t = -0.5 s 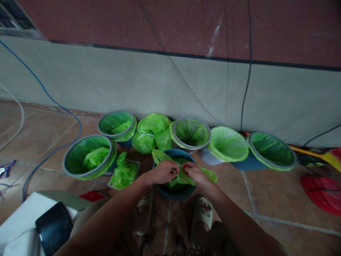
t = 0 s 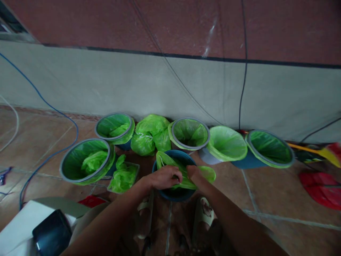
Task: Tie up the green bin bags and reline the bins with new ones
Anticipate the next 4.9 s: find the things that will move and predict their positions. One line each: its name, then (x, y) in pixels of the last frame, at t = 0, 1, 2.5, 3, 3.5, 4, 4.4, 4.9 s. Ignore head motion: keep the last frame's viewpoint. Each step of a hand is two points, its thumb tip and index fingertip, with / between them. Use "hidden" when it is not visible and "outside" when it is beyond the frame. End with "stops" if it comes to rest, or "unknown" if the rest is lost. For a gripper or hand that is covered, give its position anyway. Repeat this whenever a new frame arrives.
green bin bag with white drawstring: (182, 178) (178, 177) (177, 178) (180, 181) (177, 180) (178, 182) (175, 182) (177, 185)
left hand: (178, 182)/(181, 185) (174, 166)/(179, 167) (179, 151)/(180, 149) (181, 156)/(187, 152) (175, 151)/(177, 156) (187, 165)/(188, 172) (180, 161)/(182, 163) (182, 166)/(190, 167)
right hand: (186, 173)/(185, 173) (190, 159)/(188, 159) (177, 160)/(178, 157) (201, 149)/(200, 148) (205, 150)/(203, 146) (193, 152)/(193, 140) (184, 172)/(190, 180) (183, 164)/(180, 163)

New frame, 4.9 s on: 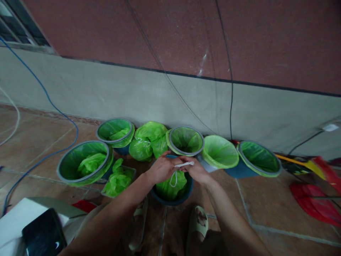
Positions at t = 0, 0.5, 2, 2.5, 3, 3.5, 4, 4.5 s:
left hand: (177, 167)/(184, 169) (179, 164)/(181, 164) (180, 162)/(177, 165) (175, 164)/(179, 164) (177, 163)/(180, 158) (173, 164)/(174, 166) (174, 167)/(174, 170) (175, 168)/(176, 170)
right hand: (178, 165)/(175, 165) (177, 165)/(177, 167) (178, 163)/(178, 153) (181, 165)/(182, 153) (178, 161)/(176, 160) (184, 164)/(181, 167) (175, 176)/(172, 169) (182, 157)/(187, 147)

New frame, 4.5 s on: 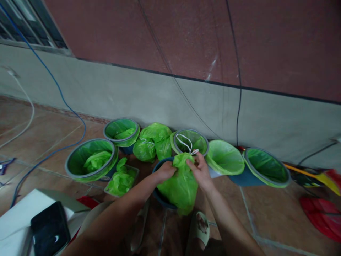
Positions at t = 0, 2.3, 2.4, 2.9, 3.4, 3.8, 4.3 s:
green bin bag with white drawstring: (180, 185) (147, 162) stops
empty green bin bag: (121, 182) (121, 182) (121, 182) (134, 175) (154, 164) (179, 161) (188, 160)
left hand: (178, 171)/(180, 173) (128, 122)/(130, 125) (129, 123)/(131, 126) (125, 124)/(127, 126) (138, 129)/(140, 128) (163, 155)/(169, 154) (159, 143)/(164, 139)

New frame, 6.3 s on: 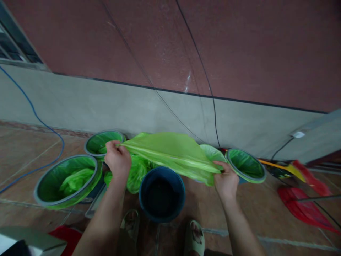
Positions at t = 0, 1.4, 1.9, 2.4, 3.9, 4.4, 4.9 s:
empty green bin bag: (170, 154) (174, 148) (170, 157) (175, 167) (160, 175) (157, 180) (164, 188)
left hand: (120, 148)/(120, 143) (126, 149)/(127, 142) (132, 147)/(135, 148) unknown
right hand: (217, 173)/(213, 163) (227, 172)/(223, 167) (205, 192)/(197, 192) (177, 204)/(174, 201) (204, 171)/(206, 171) (190, 169)/(177, 178) unknown

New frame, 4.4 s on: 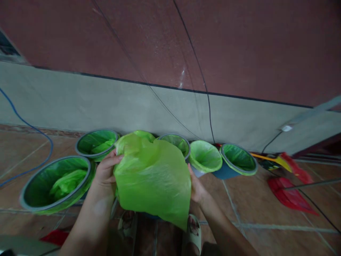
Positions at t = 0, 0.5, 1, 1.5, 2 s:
empty green bin bag: (153, 178) (160, 186) (167, 171) (163, 173) (172, 165)
left hand: (127, 157)/(128, 151) (126, 150)/(125, 147) (133, 152)/(131, 149) (130, 148)/(127, 146) (129, 149)/(125, 143)

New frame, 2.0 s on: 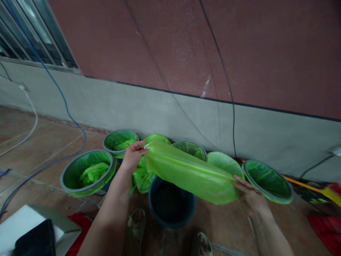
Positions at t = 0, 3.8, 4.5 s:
empty green bin bag: (189, 173) hidden (176, 198)

